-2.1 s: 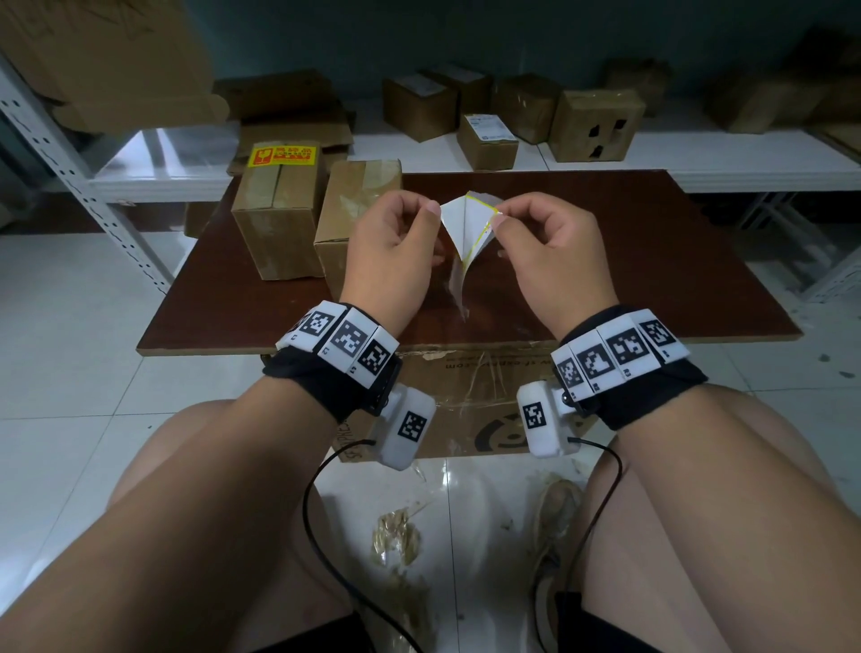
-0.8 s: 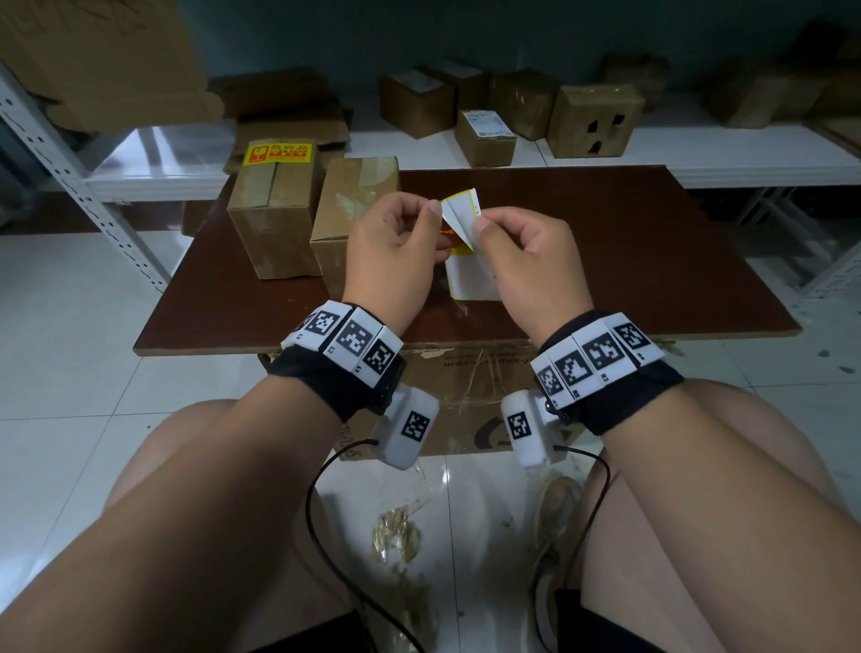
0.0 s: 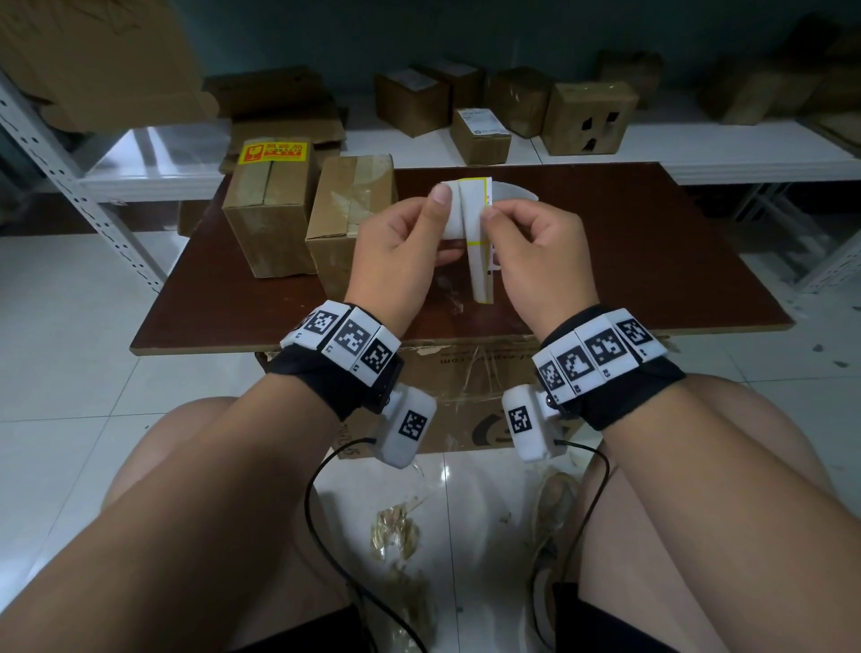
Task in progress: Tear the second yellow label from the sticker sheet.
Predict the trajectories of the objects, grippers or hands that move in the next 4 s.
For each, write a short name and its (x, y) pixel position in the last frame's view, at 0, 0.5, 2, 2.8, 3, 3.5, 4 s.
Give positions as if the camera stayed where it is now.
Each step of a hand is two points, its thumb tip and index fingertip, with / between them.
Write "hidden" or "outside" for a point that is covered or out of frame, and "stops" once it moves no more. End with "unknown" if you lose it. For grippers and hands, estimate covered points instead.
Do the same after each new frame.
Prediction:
white sticker backing sheet: (480, 242) (480, 246) (478, 263) (470, 261) (470, 252) (474, 253) (484, 250)
left hand: (436, 193)/(465, 210) (452, 211)/(461, 213) (458, 209)/(449, 212) (448, 209)/(435, 208) (440, 203)/(410, 184) (443, 225)/(440, 204) (445, 225)/(442, 207)
right hand: (491, 209)/(472, 213) (492, 209)/(472, 219) (520, 192)/(506, 201) (497, 192)/(497, 194) (508, 191)/(507, 193) (480, 225)/(501, 181) (500, 205)/(494, 203)

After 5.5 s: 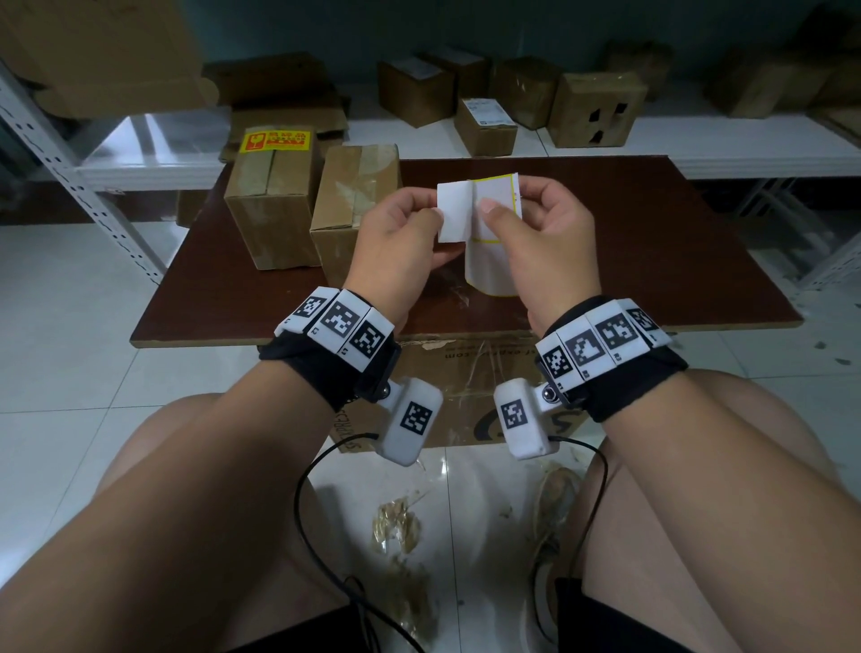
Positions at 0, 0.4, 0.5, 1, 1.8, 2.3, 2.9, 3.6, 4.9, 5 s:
white sticker backing sheet: (490, 242) (493, 241) (493, 241) (492, 246) (491, 221) (486, 229) (480, 240) (477, 236) (478, 177) (479, 167)
yellow fragile label: (455, 213) (455, 213) (453, 213) (457, 217) (459, 240) (459, 242) (457, 248) (461, 251) (463, 226) (450, 223)
left hand: (434, 219)/(456, 210) (434, 225)/(455, 209) (433, 227)/(454, 209) (437, 233)/(453, 212) (466, 190)/(472, 216) (454, 217)/(463, 217) (455, 208)/(466, 210) (459, 205)/(466, 200) (465, 210)/(470, 203) (462, 218)/(473, 210)
right hand: (491, 202)/(500, 191) (503, 200)/(503, 195) (505, 199)/(504, 194) (484, 213)/(492, 197) (478, 208)/(481, 213) (484, 214)/(490, 214) (477, 210)/(480, 213) (479, 204)/(476, 213) (478, 198)/(473, 204) (479, 193)/(475, 205)

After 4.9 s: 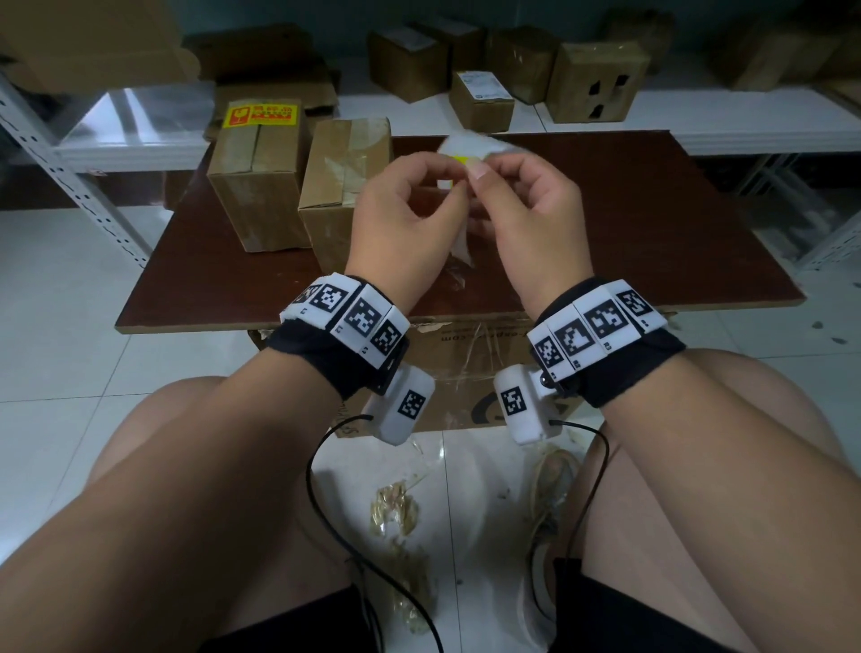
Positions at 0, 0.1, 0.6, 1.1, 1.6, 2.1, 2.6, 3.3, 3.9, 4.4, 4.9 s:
white sticker backing sheet: (474, 148) (474, 137) (491, 138) (466, 149) (463, 205) (473, 149) (473, 123) (498, 130) (477, 156) (465, 195) (462, 189)
yellow fragile label: (457, 202) (444, 199) (468, 186) (455, 203) (454, 208) (464, 188) (458, 201) (450, 200) (457, 213) (448, 216) (434, 208)
left hand: (460, 185)/(465, 177) (457, 193)/(469, 185) (454, 187)/(464, 179) (444, 177)/(456, 170) (441, 170)/(451, 173) (451, 183)/(461, 178) (451, 176)/(454, 169) (433, 181)/(449, 154) (448, 172)/(461, 170) (439, 175)/(454, 181) (426, 171)/(442, 177)
right hand: (474, 171)/(468, 178) (475, 166)/(470, 179) (497, 166)/(479, 179) (469, 183)/(463, 181) (478, 181)/(467, 185) (485, 169)/(469, 185) (491, 170)/(476, 187) (479, 162)/(469, 199) (472, 172)/(461, 195) (474, 185)/(463, 205) (474, 168)/(458, 194)

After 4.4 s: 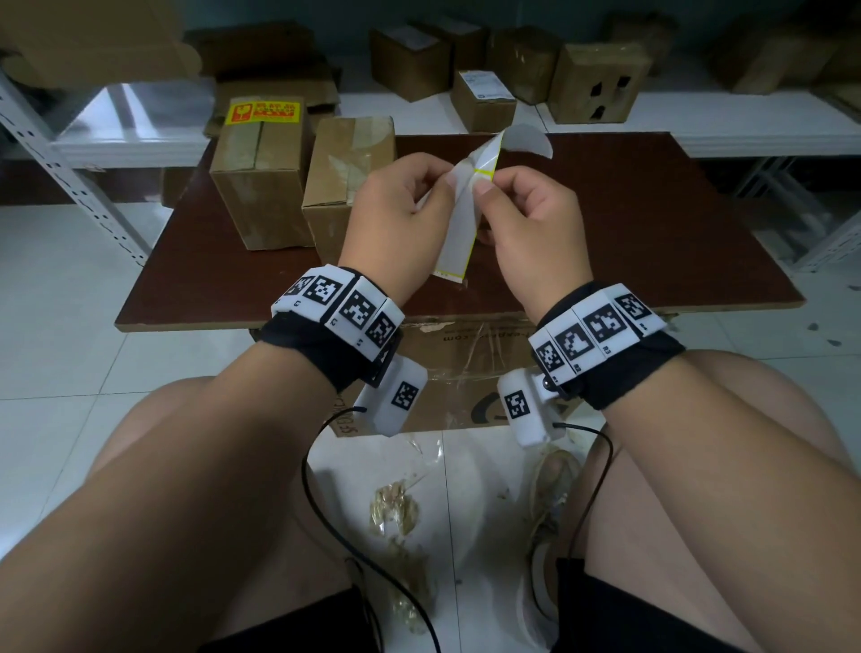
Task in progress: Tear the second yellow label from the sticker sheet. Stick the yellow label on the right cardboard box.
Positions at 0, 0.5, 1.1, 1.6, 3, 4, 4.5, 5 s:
white sticker backing sheet: (474, 195) (471, 190) (479, 179) (481, 173) (480, 235) (525, 216) stops
yellow fragile label: (455, 215) (440, 208) (441, 203) (440, 206) (384, 200) (327, 170) (358, 150) (348, 145)
left hand: (446, 174)/(461, 181) (433, 171)/(449, 177) (433, 169)/(447, 174) (429, 173)/(450, 170) (364, 172)/(371, 168) (303, 140)/(302, 157) (305, 147)/(305, 160) (310, 148)/(306, 158)
right hand: (481, 185)/(470, 205) (481, 168)/(464, 194) (493, 180)/(475, 202) (494, 191)/(506, 157) (495, 183)/(541, 202) (348, 186)/(356, 169) (427, 133)/(365, 162) (375, 131)/(368, 160)

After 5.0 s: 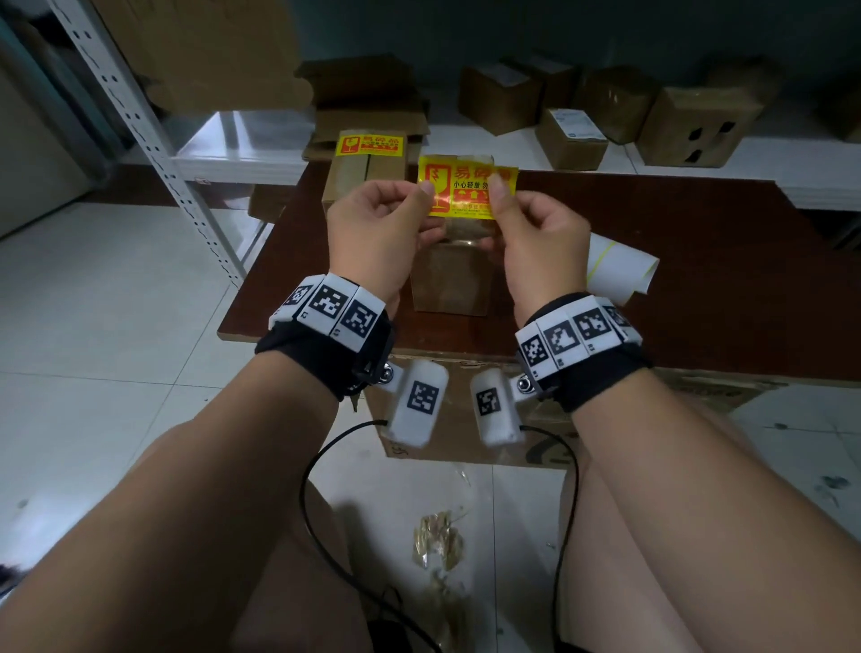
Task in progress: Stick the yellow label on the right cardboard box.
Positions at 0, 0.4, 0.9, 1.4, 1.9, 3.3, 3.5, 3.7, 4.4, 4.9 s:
yellow fragile label: (465, 189) (475, 175) (506, 206) (533, 195) (494, 185) (492, 199) (490, 194) (497, 187) (486, 183) (476, 201)
left hand: (427, 189)/(422, 198) (434, 191)/(434, 173) (451, 221)/(458, 240) (465, 202)/(462, 215) (449, 202)/(445, 177) (461, 195)/(446, 189) (452, 190)/(443, 183) (456, 187)/(437, 164) (456, 170)/(412, 176) (442, 189)/(407, 194)
right hand: (495, 177)/(483, 204) (506, 177)/(497, 189) (532, 206)/(525, 217) (576, 187)/(562, 203) (532, 177)/(516, 194) (526, 190)/(517, 213) (526, 193)/(520, 202) (531, 189)/(538, 176) (519, 175)/(531, 197) (502, 194)/(514, 211)

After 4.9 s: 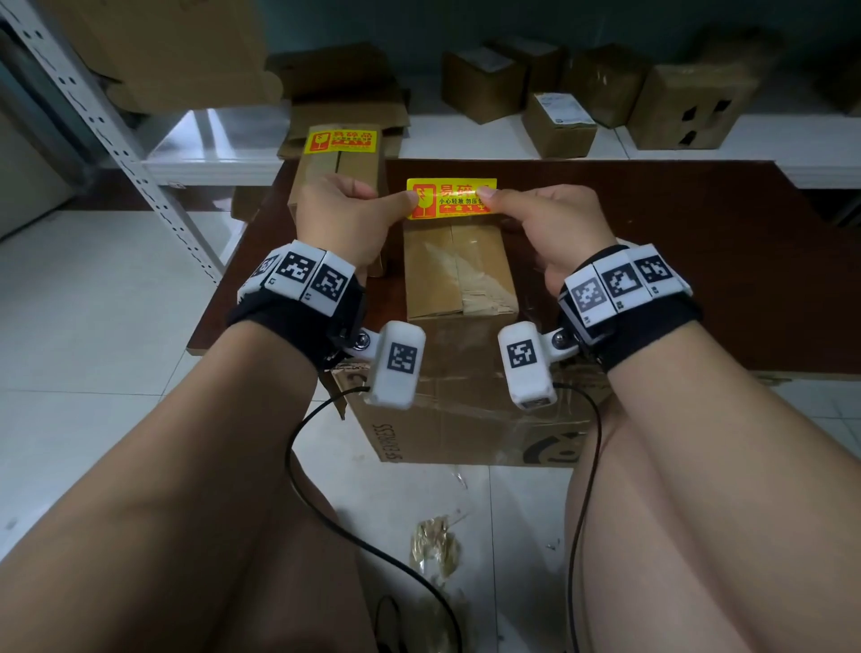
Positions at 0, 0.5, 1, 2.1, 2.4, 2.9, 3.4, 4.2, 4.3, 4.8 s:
yellow fragile label: (451, 198) (449, 201) (445, 208) (455, 218) (473, 194) (469, 208) (513, 209) (495, 210) (497, 208) (485, 197)
small taped cardboard box: (459, 285) (446, 284) (441, 289) (455, 289) (467, 255) (481, 257) (519, 253) (500, 254) (503, 252) (488, 244)
left hand: (414, 187)/(377, 194) (412, 191)/(378, 198) (413, 199)/(370, 201) (429, 208)/(382, 195) (441, 192)/(402, 181) (475, 220)/(442, 192) (489, 251)/(462, 194) (480, 172)/(444, 205) (467, 165)/(451, 207) (468, 201)/(454, 185)
right hand: (478, 189)/(493, 207) (474, 204)/(486, 212) (471, 209)/(487, 218) (476, 217)/(492, 223) (507, 198)/(524, 191) (512, 231)/(531, 157) (520, 188)/(561, 151) (551, 163)/(543, 150) (562, 161)/(542, 155) (514, 224)/(534, 157)

